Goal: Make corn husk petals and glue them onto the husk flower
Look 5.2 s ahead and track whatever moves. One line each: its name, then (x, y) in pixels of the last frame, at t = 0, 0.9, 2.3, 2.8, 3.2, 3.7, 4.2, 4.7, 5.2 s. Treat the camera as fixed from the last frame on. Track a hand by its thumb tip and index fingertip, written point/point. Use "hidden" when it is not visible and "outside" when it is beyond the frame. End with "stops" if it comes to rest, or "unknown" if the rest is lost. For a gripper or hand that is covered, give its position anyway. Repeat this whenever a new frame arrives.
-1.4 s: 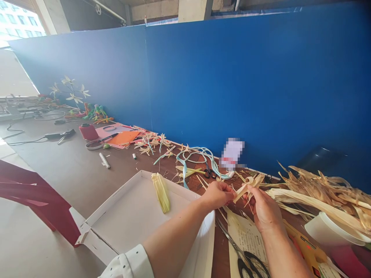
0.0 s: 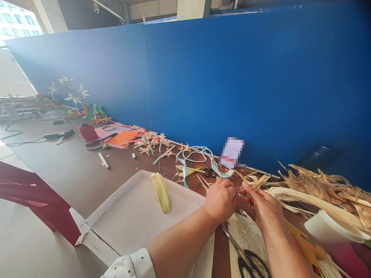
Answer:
black-handled scissors: (244, 256) (244, 256) hidden hidden hidden (246, 201) (233, 187) (235, 191) (236, 191)
small dried corn husk piece: (247, 187) (246, 188) (234, 178) (224, 169) (220, 167) (216, 164) stops
left hand: (237, 193)/(238, 193) (233, 189)/(234, 189) (235, 186)/(230, 189) (231, 178)/(225, 181) (230, 176)/(225, 180) (229, 167)/(224, 172) stops

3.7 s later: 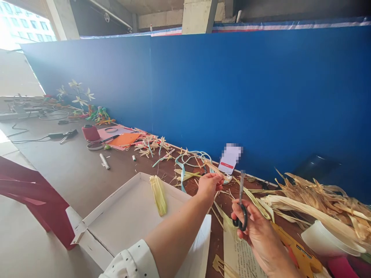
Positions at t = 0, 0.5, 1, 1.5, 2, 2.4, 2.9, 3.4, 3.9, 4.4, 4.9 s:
black-handled scissors: (241, 207) (229, 193) (231, 197) stops
right hand: (236, 204)/(235, 201) (224, 194)/(222, 193) (227, 195)/(224, 196) (227, 195)/(225, 198) (226, 197)/(224, 196) (226, 197)/(224, 196) (226, 199)/(223, 197) (226, 199)/(223, 199) (225, 200)/(223, 200) stops

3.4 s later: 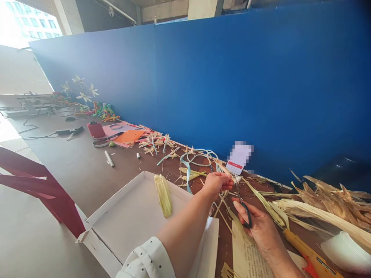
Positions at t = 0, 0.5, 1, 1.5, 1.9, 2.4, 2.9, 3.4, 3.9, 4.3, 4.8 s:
small dried corn husk piece: (225, 170) (225, 171) (226, 170) (227, 170) (229, 172) (230, 173) stops
right hand: (236, 203)/(232, 202) (235, 205)/(232, 203) (235, 206)/(232, 204) (234, 206)/(231, 203) (235, 206)/(232, 203) (237, 208)/(234, 205) (236, 207)/(232, 204) (235, 207)/(233, 204) (236, 209)/(233, 205) stops

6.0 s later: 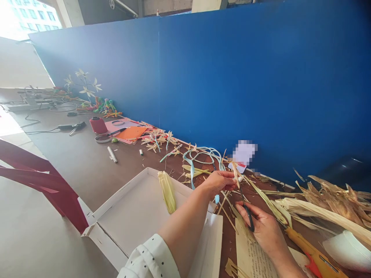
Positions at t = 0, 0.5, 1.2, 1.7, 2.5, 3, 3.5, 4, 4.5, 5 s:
left hand: (240, 181)/(240, 179) (242, 182)/(242, 180) (241, 183)/(240, 181) (242, 183)/(242, 179) (244, 186)/(244, 184) (246, 187)/(244, 184) (244, 186)/(244, 183) (243, 181)/(240, 182) stops

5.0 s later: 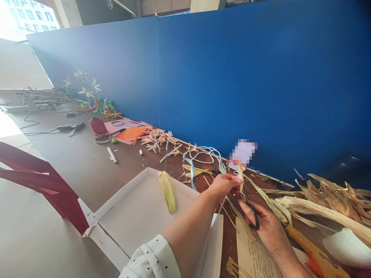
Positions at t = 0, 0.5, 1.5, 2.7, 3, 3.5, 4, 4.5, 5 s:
black-handled scissors: (248, 202) (247, 201) (250, 204) (251, 206) (251, 207) (251, 207) (252, 208) (265, 202) (267, 201)
small dried corn husk piece: (241, 178) (241, 178) (242, 184) (239, 186) (239, 187) (238, 187) (238, 188) (243, 194) (251, 200)
left hand: (244, 181)/(240, 183) (246, 180)/(240, 183) (247, 186)/(240, 187) (245, 187)/(237, 187) (245, 188)/(237, 188) (244, 188)/(237, 188) (244, 190)/(237, 189) (247, 191)/(241, 189) (257, 198)/(251, 197)
right hand: (241, 206)/(238, 203) (241, 207)/(237, 203) (246, 210)/(241, 205) (246, 210)/(241, 208) (247, 210)/(242, 209) (247, 212)/(241, 209) (246, 211)/(242, 211) (252, 204)/(254, 194) (252, 201)/(257, 194)

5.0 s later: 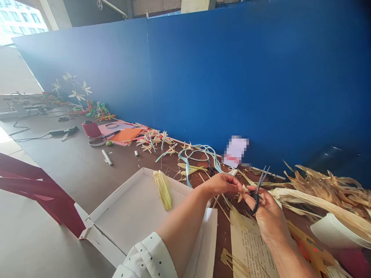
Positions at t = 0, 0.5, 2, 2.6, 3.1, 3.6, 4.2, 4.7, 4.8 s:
black-handled scissors: (257, 193) (258, 194) (266, 192) (243, 198) stops
small dried corn husk piece: (242, 192) (247, 191) (245, 185) (227, 169) stops
left hand: (247, 190)/(242, 190) (251, 192)/(244, 191) (251, 184)/(244, 187) (230, 165)/(228, 169) (231, 167)/(230, 172) stops
right hand: (242, 194)/(248, 187) (245, 194)/(253, 188) (249, 191)/(255, 186) (238, 198)/(234, 197) (238, 200)/(234, 195) (238, 200)/(233, 196) (237, 201)/(234, 195) (235, 204)/(232, 197) (235, 203)/(231, 197)

